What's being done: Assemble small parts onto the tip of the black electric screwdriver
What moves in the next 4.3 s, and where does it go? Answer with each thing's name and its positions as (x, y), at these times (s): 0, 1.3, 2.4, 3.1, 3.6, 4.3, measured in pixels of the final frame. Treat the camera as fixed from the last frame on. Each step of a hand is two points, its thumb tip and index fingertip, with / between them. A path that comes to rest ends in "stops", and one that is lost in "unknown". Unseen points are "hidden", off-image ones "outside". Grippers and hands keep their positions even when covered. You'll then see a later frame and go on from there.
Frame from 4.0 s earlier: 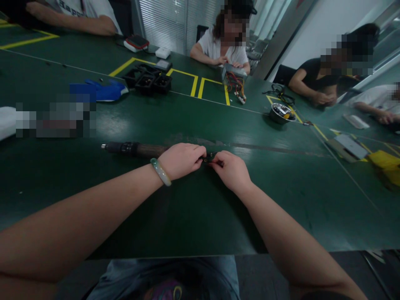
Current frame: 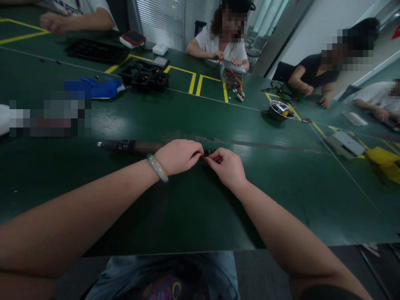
left hand: (202, 155)/(203, 154) (201, 153)/(203, 154) (200, 158)/(202, 155) (200, 157)/(201, 153) (200, 159)/(201, 156) (201, 164)/(203, 161)

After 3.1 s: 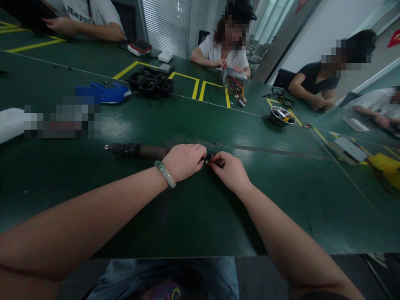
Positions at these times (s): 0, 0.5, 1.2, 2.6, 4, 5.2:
black corded electric screwdriver: (162, 153) (162, 153) (165, 154) (166, 155) hidden (255, 139)
left hand: (203, 160)/(204, 157) (203, 163)/(204, 160) (204, 168)/(206, 165) (209, 169)/(211, 160) (209, 204)/(211, 201) (212, 203)/(212, 199)

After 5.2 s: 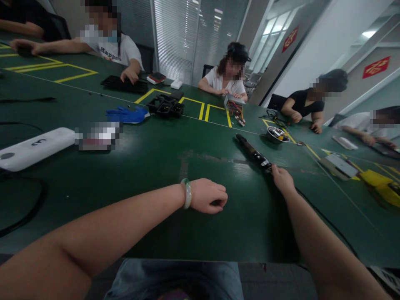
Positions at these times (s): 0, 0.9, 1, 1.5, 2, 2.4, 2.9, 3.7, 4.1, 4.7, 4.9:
black corded electric screwdriver: (255, 155) (189, 157) (185, 156) (185, 159) stops
left hand: (221, 210)/(221, 207) (217, 182)/(215, 171) (216, 180)/(211, 170) (213, 176)/(215, 171) (213, 178)/(213, 172) (216, 178)/(215, 172) (216, 179)/(217, 174) (218, 177)/(217, 174) stops
right hand: (267, 164)/(265, 173) (215, 176)/(219, 183) (214, 174)/(217, 179) (227, 185)/(229, 180) (220, 180)/(218, 175) (221, 177)/(219, 177) (220, 179)/(220, 180) (226, 177)/(226, 177) (230, 177)/(231, 175) (226, 181)/(225, 179) (227, 181)/(227, 181)

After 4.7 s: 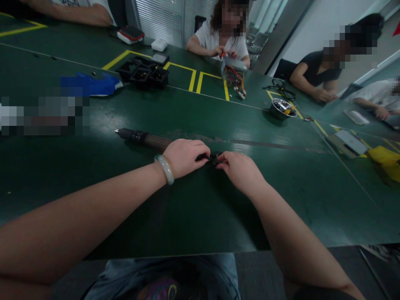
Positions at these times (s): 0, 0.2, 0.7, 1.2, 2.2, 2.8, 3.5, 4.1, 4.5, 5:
right hand: (219, 165)/(218, 162) (220, 165)/(220, 164) (220, 163)/(217, 158) (219, 161)/(217, 159) (218, 158)/(225, 159) (214, 156)/(223, 155) (215, 160)/(217, 157) (212, 162)/(215, 155) (213, 162)/(215, 162) (215, 160)/(215, 161)

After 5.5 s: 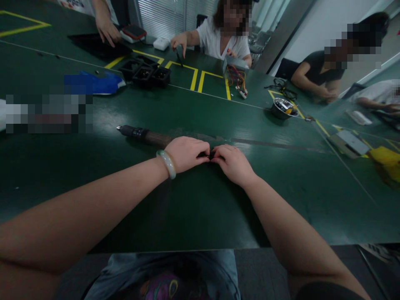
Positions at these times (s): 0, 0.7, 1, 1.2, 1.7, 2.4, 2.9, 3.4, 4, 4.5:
black corded electric screwdriver: (166, 141) (165, 141) (165, 141) (166, 142) (174, 143) (324, 172) (325, 174) (287, 152) (200, 137) (168, 145)
left hand: (209, 160)/(207, 155) (209, 159)/(209, 157) (208, 159)/(208, 156) (209, 160)/(209, 154) (216, 198)/(206, 195) (213, 197)/(207, 194) (213, 198)/(204, 194) (215, 197)/(204, 193) (221, 174)/(210, 172) (212, 149)/(214, 132)
right hand: (213, 160)/(215, 161) (214, 160)/(215, 161) (215, 158)/(217, 159) (215, 157)/(217, 159) (221, 157)/(223, 157) (352, 209)/(360, 214) (354, 202)/(354, 204) (301, 153)/(301, 156) (209, 134)/(210, 134) unknown

